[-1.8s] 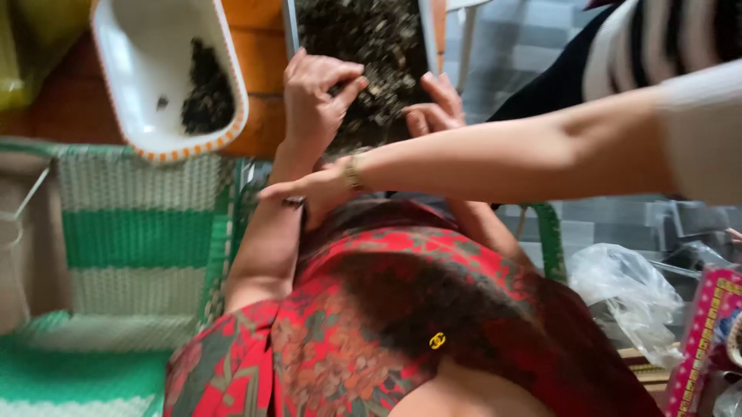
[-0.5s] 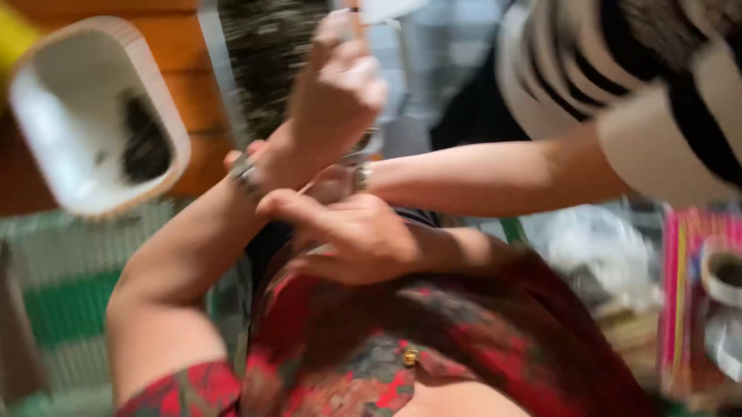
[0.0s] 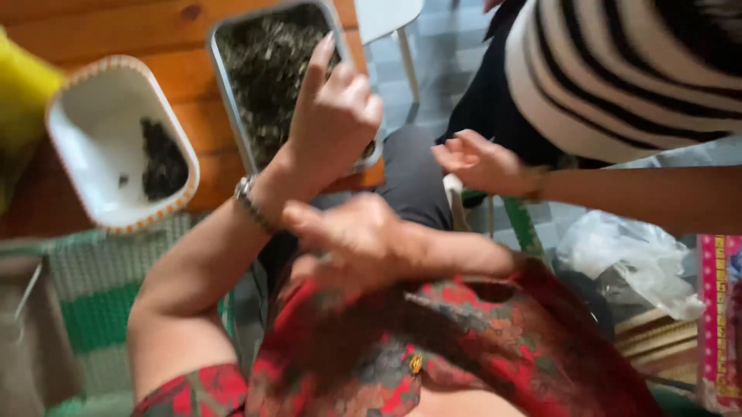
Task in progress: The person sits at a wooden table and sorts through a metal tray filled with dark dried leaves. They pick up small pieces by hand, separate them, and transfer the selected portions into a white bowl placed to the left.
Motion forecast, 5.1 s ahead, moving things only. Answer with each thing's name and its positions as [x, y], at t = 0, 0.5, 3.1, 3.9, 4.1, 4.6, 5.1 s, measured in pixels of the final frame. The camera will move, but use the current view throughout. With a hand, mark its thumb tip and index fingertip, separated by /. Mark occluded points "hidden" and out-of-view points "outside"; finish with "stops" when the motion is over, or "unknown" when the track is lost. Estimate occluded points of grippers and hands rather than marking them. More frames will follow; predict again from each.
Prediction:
left hand: [360, 88]/[360, 111] [281, 95]/[275, 94] [313, 116]/[302, 100] [291, 108]/[292, 105] [314, 120]/[308, 116] [303, 101]/[309, 103] [256, 101]/[278, 100]
right hand: [378, 245]/[360, 236] [372, 129]/[370, 113] [517, 51]/[523, 53] [329, 182]/[337, 164] [334, 175]/[339, 164] stops

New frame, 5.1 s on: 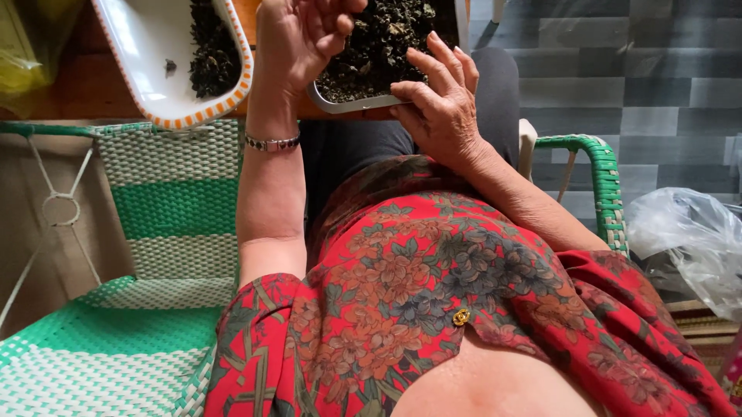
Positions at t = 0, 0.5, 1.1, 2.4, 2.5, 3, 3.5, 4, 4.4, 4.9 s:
left hand: outside [379, 15]/[362, 9] outside outside/[301, 12] outside/[304, 14] [315, 24]/[303, 24] [311, 31]/[304, 23] [321, 23]/[314, 15] outside outside
right hand: [391, 100]/[396, 90] [394, 95]/[395, 89] [397, 95]/[396, 88] [422, 109]/[435, 74] [455, 111]/[469, 76] [524, 143]/[535, 123] [482, 85]/[475, 69] [465, 52]/[474, 32] [442, 59]/[463, 34] [435, 36]/[449, 17]

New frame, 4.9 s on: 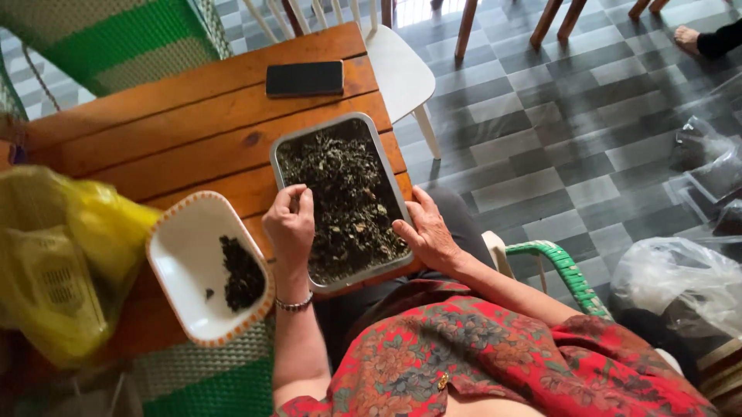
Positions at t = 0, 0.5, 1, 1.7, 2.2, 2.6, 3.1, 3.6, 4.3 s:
left hand: [306, 191]/[304, 189] [303, 187]/[301, 185] [297, 189]/[294, 186] [287, 187]/[283, 186] [289, 181]/[286, 180] [290, 186]/[288, 186] [301, 187]/[300, 188] [312, 187]/[309, 183] [316, 188]/[313, 184]
right hand: [393, 224]/[398, 206] [389, 219]/[394, 197] [385, 221]/[390, 197] [390, 223]/[401, 184] [398, 218]/[406, 175] [401, 221]/[401, 179] [551, 66]/[588, 36] [381, 207]/[384, 198] [371, 215]/[369, 198]

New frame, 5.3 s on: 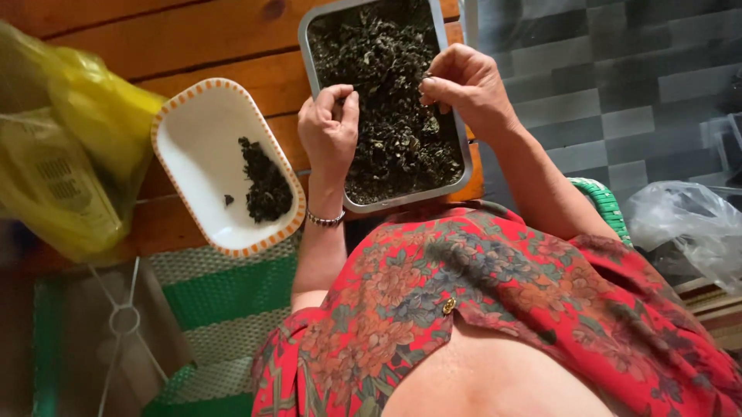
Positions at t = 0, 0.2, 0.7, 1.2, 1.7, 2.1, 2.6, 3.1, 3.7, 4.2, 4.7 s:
left hand: [353, 94]/[351, 92] [353, 94]/[352, 93] [352, 95]/[348, 90] [350, 93]/[347, 89] [353, 93]/[354, 90] [352, 96]/[352, 96] [353, 93]/[354, 88] [351, 90]/[347, 85] [352, 98]/[352, 98] [372, 106]/[370, 104] [341, 118]/[339, 118]
right hand: [421, 82]/[430, 77] [429, 92]/[437, 72] [381, 60]/[392, 29] [380, 71]/[388, 63] [414, 65]/[431, 61] [440, 57]/[442, 49] [414, 95]/[411, 91] [397, 115]/[404, 101] [430, 82]/[444, 84] [436, 85]/[438, 88] [419, 90]/[430, 86]

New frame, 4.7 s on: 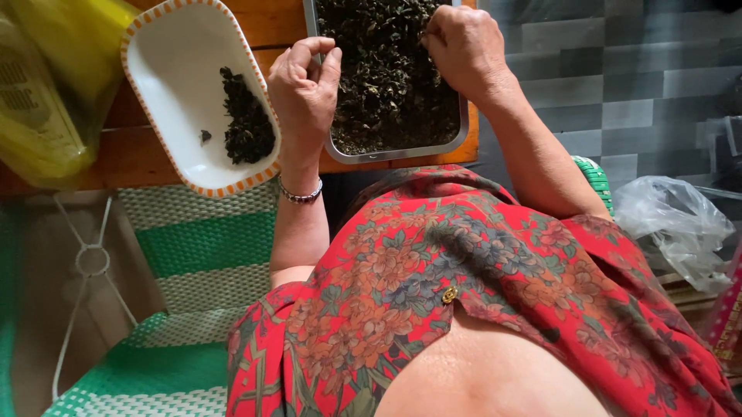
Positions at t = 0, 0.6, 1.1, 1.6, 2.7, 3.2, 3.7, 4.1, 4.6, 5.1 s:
small dried leaf piece: hidden hidden hidden [401, 86] [410, 81] [411, 71] hidden hidden hidden hidden
small dried leaf piece: hidden hidden hidden hidden hidden hidden hidden hidden [412, 63] [439, 11]
left hand: [336, 49]/[334, 48] [375, 71]/[367, 64] [375, 62]/[374, 57] [340, 26]/[341, 37] [365, 45]/[361, 40] [415, 81]/[413, 64] [377, 94]/[374, 76] [376, 95]/[372, 85] [377, 89]/[373, 81] [373, 90]/[369, 90]
right hand: [424, 36]/[436, 32] [428, 60]/[425, 48] [399, 97]/[401, 81] [401, 90]/[406, 84] [414, 80]/[416, 75] [417, 71]/[412, 71] [432, 67]/[421, 66] [400, 106]/[402, 91] [416, 70]/[413, 59] [441, 19]/[445, 20]

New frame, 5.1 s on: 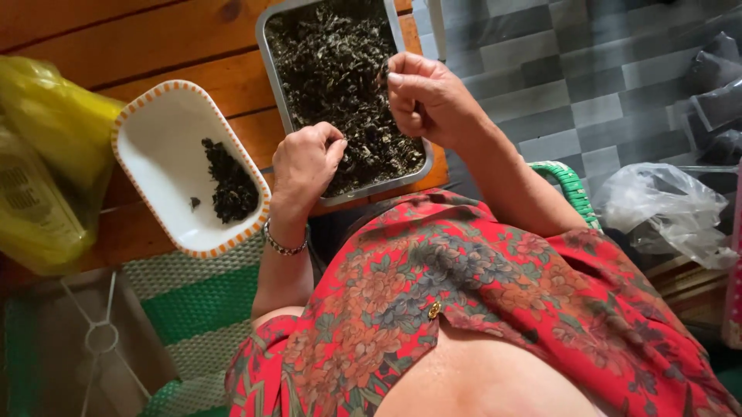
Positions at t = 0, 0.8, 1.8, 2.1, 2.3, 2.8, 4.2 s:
small dried leaf piece: [385, 73] [370, 131] [331, 132] hidden hidden hidden hidden
left hand: [344, 142]/[340, 143] [377, 140]/[372, 125] [322, 121]/[324, 113] [332, 123]/[332, 114] [332, 123]/[336, 113] [336, 125]/[340, 116] [358, 153]/[357, 138]
right hand: [387, 79]/[392, 79] [372, 124]/[372, 140] [369, 160]/[374, 149] [366, 144]/[372, 133] [368, 141]/[376, 130] [367, 128]/[369, 120] [398, 131]/[386, 122]

